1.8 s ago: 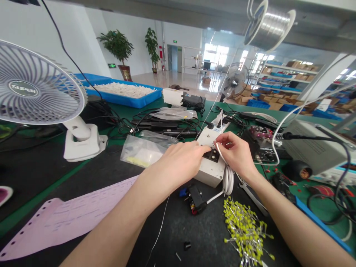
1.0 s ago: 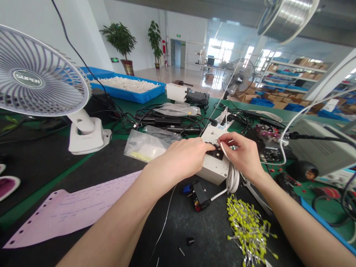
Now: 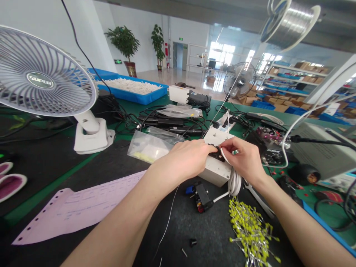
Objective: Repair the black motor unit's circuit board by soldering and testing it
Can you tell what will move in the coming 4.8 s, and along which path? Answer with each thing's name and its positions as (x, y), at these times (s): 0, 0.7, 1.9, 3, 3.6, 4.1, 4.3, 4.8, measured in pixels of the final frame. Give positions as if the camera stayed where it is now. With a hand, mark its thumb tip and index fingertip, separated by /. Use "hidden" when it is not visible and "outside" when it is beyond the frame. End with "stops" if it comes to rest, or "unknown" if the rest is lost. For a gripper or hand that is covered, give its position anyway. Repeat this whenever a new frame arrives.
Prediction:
left hand: (204, 155)/(217, 152) (204, 155)/(218, 150) (200, 152)/(212, 149) (200, 152)/(211, 150) (192, 152)/(200, 154) (183, 146)/(190, 148) (185, 145)/(189, 147) (189, 150)/(190, 151)
right hand: (224, 148)/(222, 149) (224, 148)/(222, 148) (221, 146)/(218, 145) (220, 146)/(219, 144) (224, 145)/(220, 142) (213, 134)/(218, 133) (213, 135)/(217, 134) (225, 176)/(225, 172)

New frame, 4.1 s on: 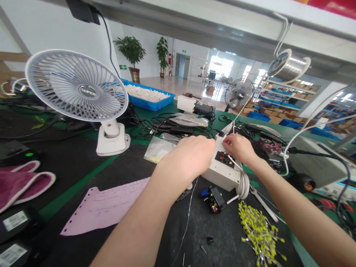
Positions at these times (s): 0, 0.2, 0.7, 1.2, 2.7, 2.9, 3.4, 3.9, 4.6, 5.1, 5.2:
black motor unit with circuit board: (215, 200) (215, 200) (215, 200) (216, 197) (267, 159) (269, 164) (267, 161) (261, 155) (261, 151) (272, 154) (274, 153)
coiled white cable: (243, 185) (243, 185) (243, 185) (243, 185) (252, 178) (250, 180) (254, 181) (254, 178) (253, 173) (255, 176) (257, 176)
small silver wrench: (264, 205) (264, 205) (264, 205) (264, 205) (264, 205) (264, 205) (264, 205) (265, 202) (309, 175) (327, 165) outside
left hand: (203, 152)/(208, 154) (206, 151)/(207, 153) (210, 155)/(209, 157) (213, 158)/(211, 160) (267, 158)/(257, 151) (268, 162)/(257, 152) (269, 159)/(268, 153) (262, 152)/(263, 156) (258, 150)/(262, 153) (269, 153)/(267, 152) (270, 153)/(267, 152)
right hand: (221, 142)/(225, 142) (221, 143)/(225, 142) (239, 179)/(237, 176) (218, 207)/(227, 208) (284, 167)/(267, 160) (281, 168)/(266, 163) (287, 165)/(265, 164) (261, 200)/(271, 200) (311, 188)/(295, 186) (332, 185)/(308, 192) (336, 185)/(311, 195)

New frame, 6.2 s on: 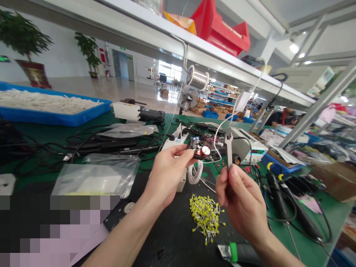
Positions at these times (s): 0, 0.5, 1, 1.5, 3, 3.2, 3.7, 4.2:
black motor unit with circuit board: (200, 150) (195, 143) (201, 150) (201, 158) (127, 119) (129, 117) (83, 96) (123, 111)
coiled white cable: (195, 171) (198, 169) (198, 173) (192, 182) (129, 175) (130, 173) (117, 166) (131, 177)
small silver wrench: (229, 154) (215, 181) (216, 185) stops
left hand: (197, 149)/(195, 146) (192, 142)/(193, 146) (197, 147)/(197, 147) (194, 145)/(194, 144) (149, 123)/(134, 114) (149, 123)/(130, 110) (117, 99)/(81, 91) (146, 120)/(130, 108)
right hand: (230, 168)/(219, 180) (217, 183)/(221, 190) (218, 157)/(213, 163) (198, 175)/(201, 147) (170, 146)/(173, 144) (170, 147)/(173, 146) (168, 169)/(168, 163) (169, 171)/(171, 168)

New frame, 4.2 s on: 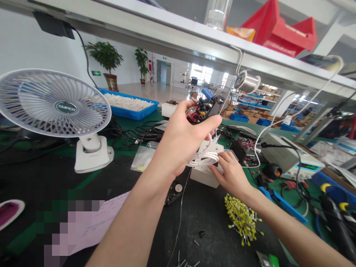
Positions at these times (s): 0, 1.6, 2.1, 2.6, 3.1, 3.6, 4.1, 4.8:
black motor unit with circuit board: (204, 110) (247, 156) outside (234, 258) outside outside (244, 254) (239, 250)
coiled white cable: (204, 159) (266, 179) (238, 211) (237, 210) (235, 208) (239, 205) (234, 206) (228, 206)
dark grey plastic valve body: hidden outside outside (281, 257) (263, 235) (282, 250) (267, 240) (260, 236)
left hand: (221, 117)/(207, 108) (252, 135)/(247, 148) (220, 251)/(236, 246) (222, 242)/(237, 237) (226, 246)/(257, 263) (244, 254)/(255, 247) outside/(232, 234) outside/(229, 232)
right hand: (212, 165)/(212, 163) outside outside outside/(279, 248) (261, 230)/(249, 221) (276, 239)/(264, 226) (270, 245)/(253, 219) (262, 241)/(251, 218)

